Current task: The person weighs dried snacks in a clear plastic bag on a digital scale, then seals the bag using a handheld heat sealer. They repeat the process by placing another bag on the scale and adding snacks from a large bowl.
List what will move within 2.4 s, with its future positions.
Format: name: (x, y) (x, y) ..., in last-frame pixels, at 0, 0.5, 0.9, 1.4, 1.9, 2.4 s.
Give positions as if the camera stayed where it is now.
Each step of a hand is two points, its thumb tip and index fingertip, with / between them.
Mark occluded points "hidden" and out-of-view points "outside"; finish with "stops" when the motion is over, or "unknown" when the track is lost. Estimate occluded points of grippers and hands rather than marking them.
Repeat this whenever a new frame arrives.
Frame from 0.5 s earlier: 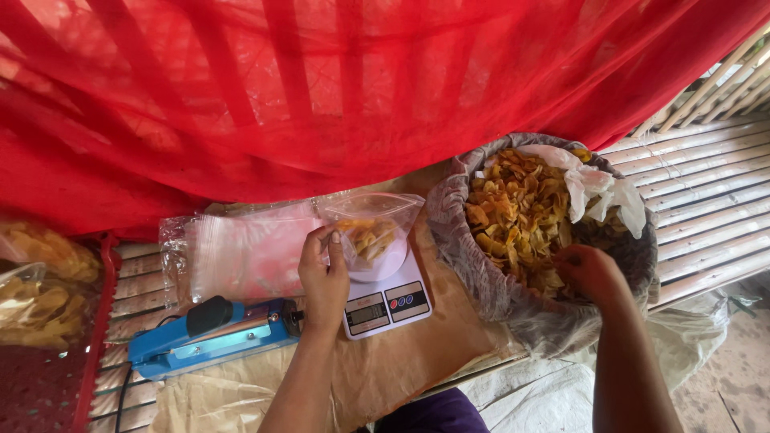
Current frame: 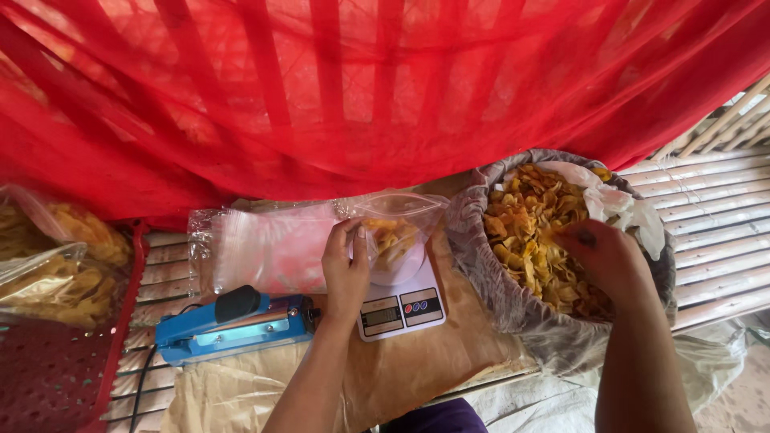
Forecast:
pinch of yellow dried chips: (549, 237) (400, 186) hidden hidden hidden hidden
right hand: (556, 241)/(567, 236) (410, 193)/(408, 179) (409, 198)/(397, 186) (549, 225)/(548, 212) (563, 299)/(572, 279) (515, 213)/(507, 195)

